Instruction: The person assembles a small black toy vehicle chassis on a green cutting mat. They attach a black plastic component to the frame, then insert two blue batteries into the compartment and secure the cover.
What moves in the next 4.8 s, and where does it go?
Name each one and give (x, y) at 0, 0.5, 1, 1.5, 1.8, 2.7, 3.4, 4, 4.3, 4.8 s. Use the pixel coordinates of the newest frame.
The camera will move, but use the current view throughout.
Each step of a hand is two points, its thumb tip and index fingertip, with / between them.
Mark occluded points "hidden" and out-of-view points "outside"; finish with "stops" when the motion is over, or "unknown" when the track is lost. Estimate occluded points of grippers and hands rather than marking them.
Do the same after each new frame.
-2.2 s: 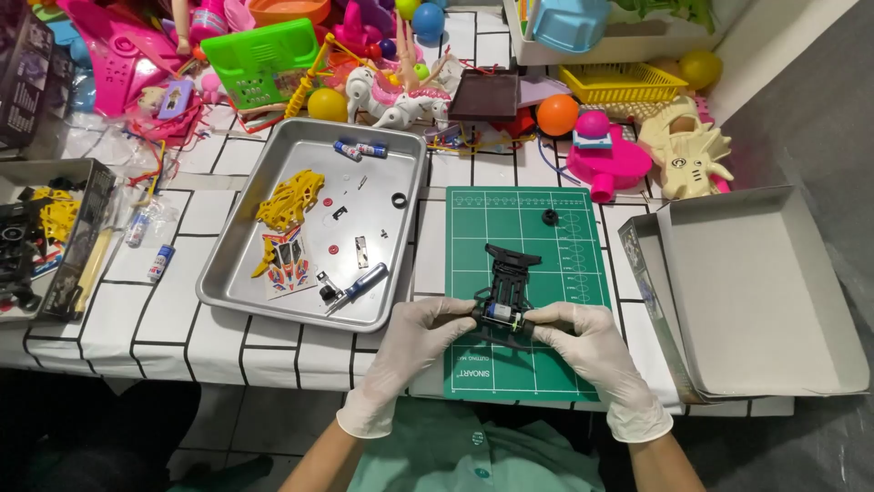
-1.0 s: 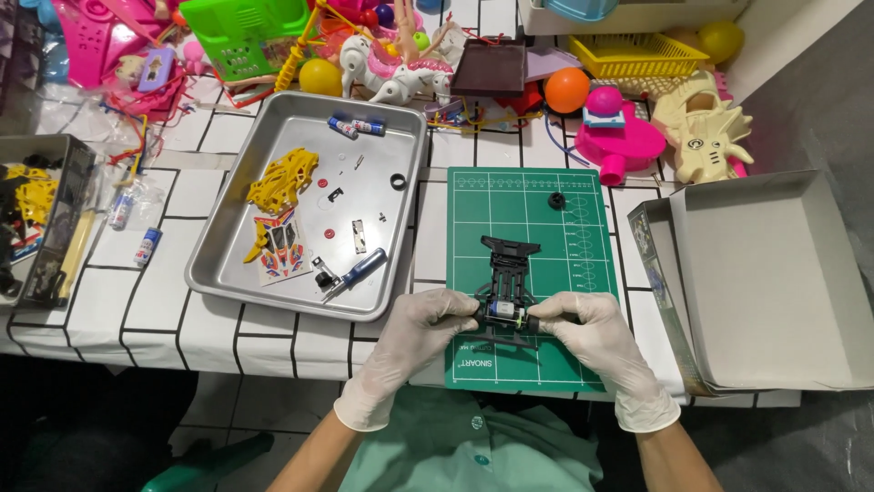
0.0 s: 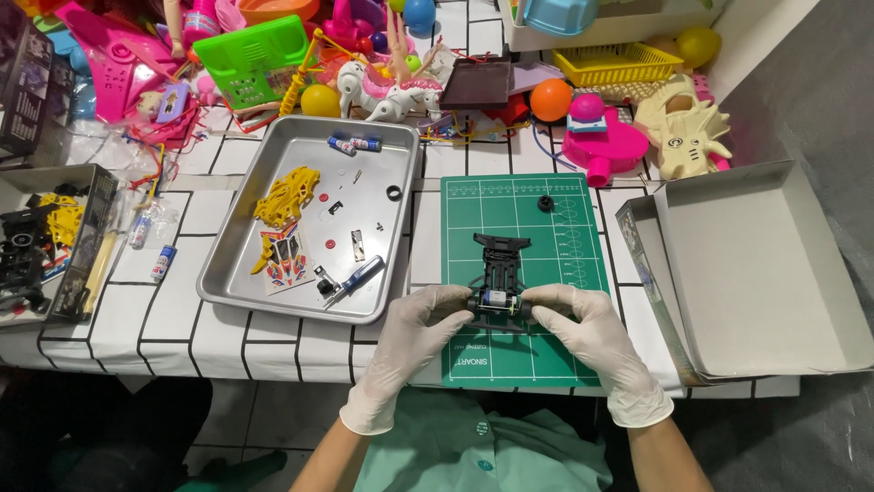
left hand: (472, 316)/(471, 295) (471, 320)/(472, 298) (472, 321)/(470, 297) (466, 319)/(468, 295) (464, 312)/(471, 298) (464, 314)/(471, 304) (465, 317)/(475, 312) (467, 321)/(473, 311) (466, 318)/(479, 314) (463, 323)/(476, 295)
right hand: (534, 314)/(518, 295) (523, 328)/(520, 300) (523, 329)/(518, 303) (523, 328)/(521, 304) (524, 328)/(519, 304) (529, 320)/(519, 307) (529, 318)/(523, 312) (537, 318)/(521, 313) (533, 315)/(520, 312) (530, 314)/(519, 304)

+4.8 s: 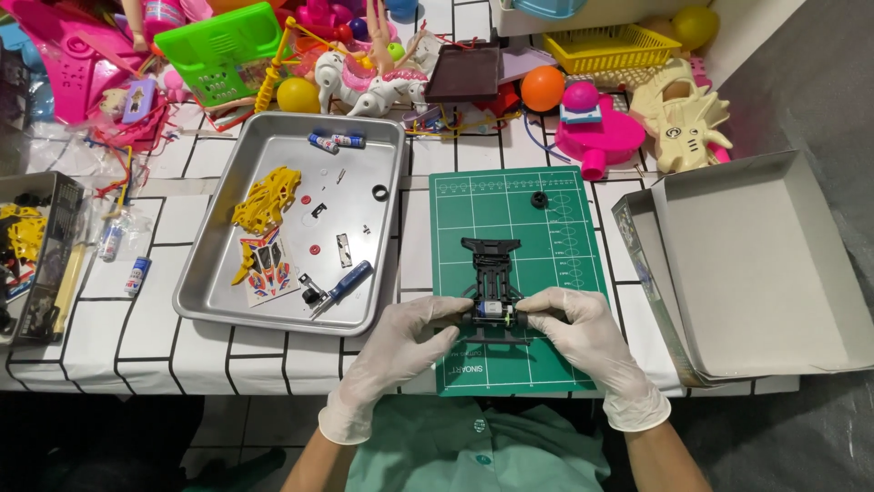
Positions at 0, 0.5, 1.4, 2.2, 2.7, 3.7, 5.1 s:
left hand: (456, 332)/(469, 302) (462, 331)/(468, 307) (464, 334)/(464, 323) (464, 335)/(464, 311) (461, 333)/(466, 309) (478, 357)/(477, 304) (483, 358)/(482, 305)
right hand: (525, 318)/(514, 309) (522, 320)/(514, 309) (529, 321)/(514, 317) (527, 325)/(513, 315) (520, 322)/(511, 312) (518, 337)/(502, 309) (523, 333)/(515, 317)

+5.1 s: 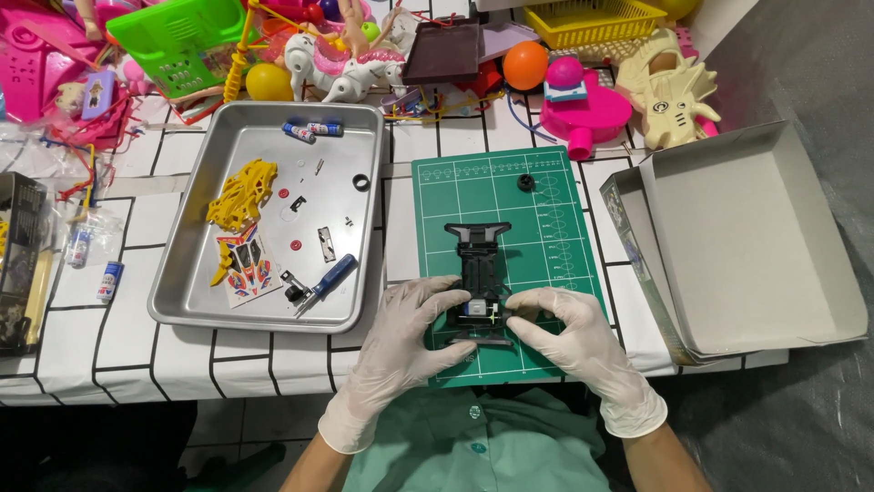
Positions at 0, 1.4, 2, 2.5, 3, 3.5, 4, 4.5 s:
small black plastic plate with metal contacts: (326, 243) (326, 243) (326, 243) (326, 243) (326, 243) (313, 245) (351, 231) (470, 232)
left hand: (473, 349)/(470, 295) (473, 347)/(464, 300) (473, 348)/(462, 299) (470, 333)/(454, 279) (411, 315)/(409, 297) (326, 259)/(322, 234) (344, 234)/(350, 225) (466, 233)/(465, 232)
right hand: (513, 322)/(505, 306) (510, 325)/(506, 295) (543, 279)/(535, 258) (510, 198)/(534, 141) (524, 180)/(543, 130) (541, 169)/(547, 139) (550, 164)/(553, 137) (490, 231)/(478, 214)

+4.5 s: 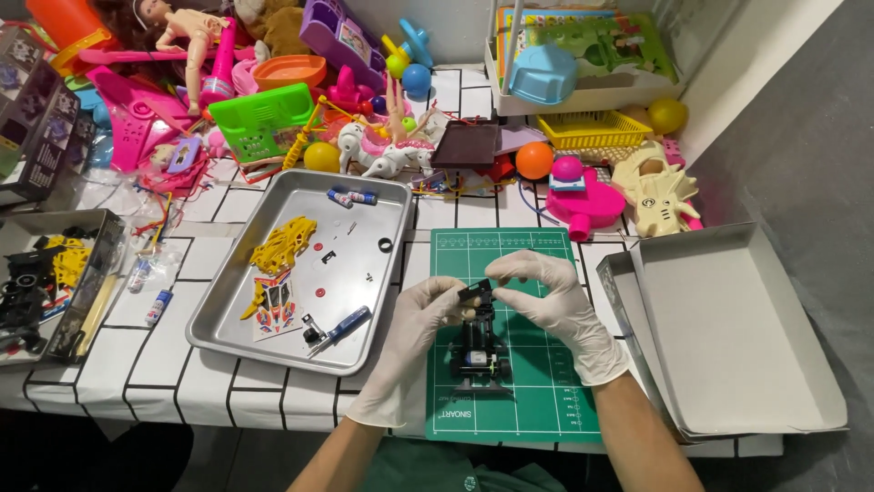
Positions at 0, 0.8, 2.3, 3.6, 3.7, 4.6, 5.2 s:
left hand: (470, 289)/(469, 290) (474, 300)/(470, 269) (462, 288)/(468, 282) (454, 298)/(465, 283) (456, 295)/(465, 283) (460, 299)/(461, 294) (461, 299)/(462, 294)
right hand: (491, 290)/(481, 273) (478, 304)/(472, 259) (469, 287)/(465, 282) (486, 304)/(482, 305) (485, 304)/(481, 305) (485, 308)/(483, 309) (480, 303)/(480, 313)

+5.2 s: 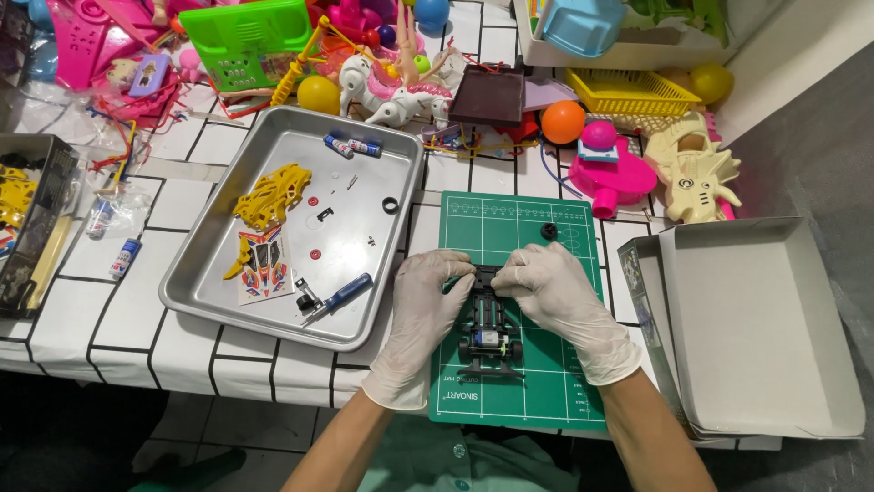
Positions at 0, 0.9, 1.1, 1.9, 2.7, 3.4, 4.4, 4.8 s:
left hand: (474, 277)/(476, 272) (478, 284)/(466, 259) (478, 286)/(467, 264) (489, 303)/(472, 244) (500, 304)/(484, 258) (485, 291)/(472, 252) (484, 278)/(479, 264) (481, 276)/(476, 266)
right hand: (494, 283)/(494, 293) (500, 291)/(496, 282) (497, 294)/(495, 256) (498, 284)/(494, 270) (491, 281)/(489, 272) (508, 263)/(501, 239) (501, 275)/(498, 243) (497, 284)/(494, 250)

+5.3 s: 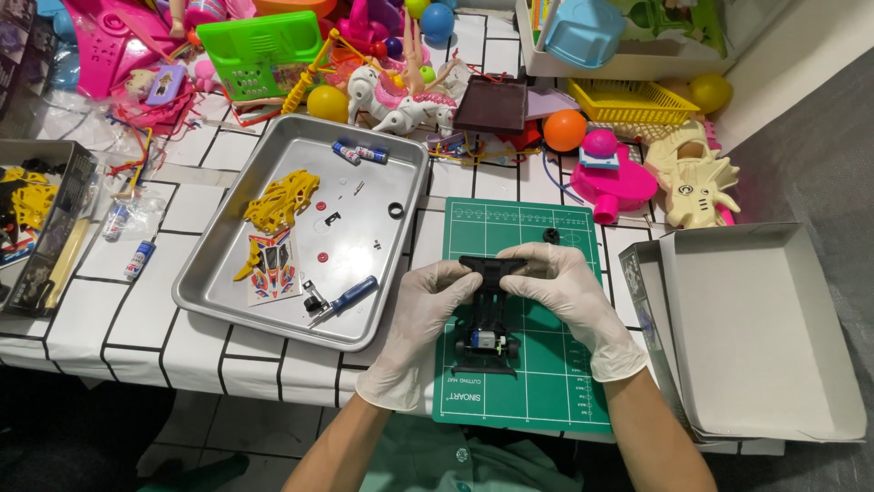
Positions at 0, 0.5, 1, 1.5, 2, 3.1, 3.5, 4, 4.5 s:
small black plastic plate with metal contacts: (492, 284) (490, 270) (493, 277) (493, 278) (484, 275) (491, 273) (534, 275) (540, 287) (549, 291)
left hand: (484, 278)/(480, 271) (491, 277)/(480, 258) (490, 293)/(483, 265) (491, 293)/(482, 272) (485, 286)/(480, 270) (488, 297)/(484, 269) stops
right hand: (502, 286)/(501, 255) (493, 274)/(487, 257) (495, 272)/(497, 269) (495, 278)/(495, 271) (482, 277)/(483, 268) (500, 281)/(493, 270) (536, 266)/(524, 252) (540, 283)/(529, 268) (554, 285)/(540, 272)

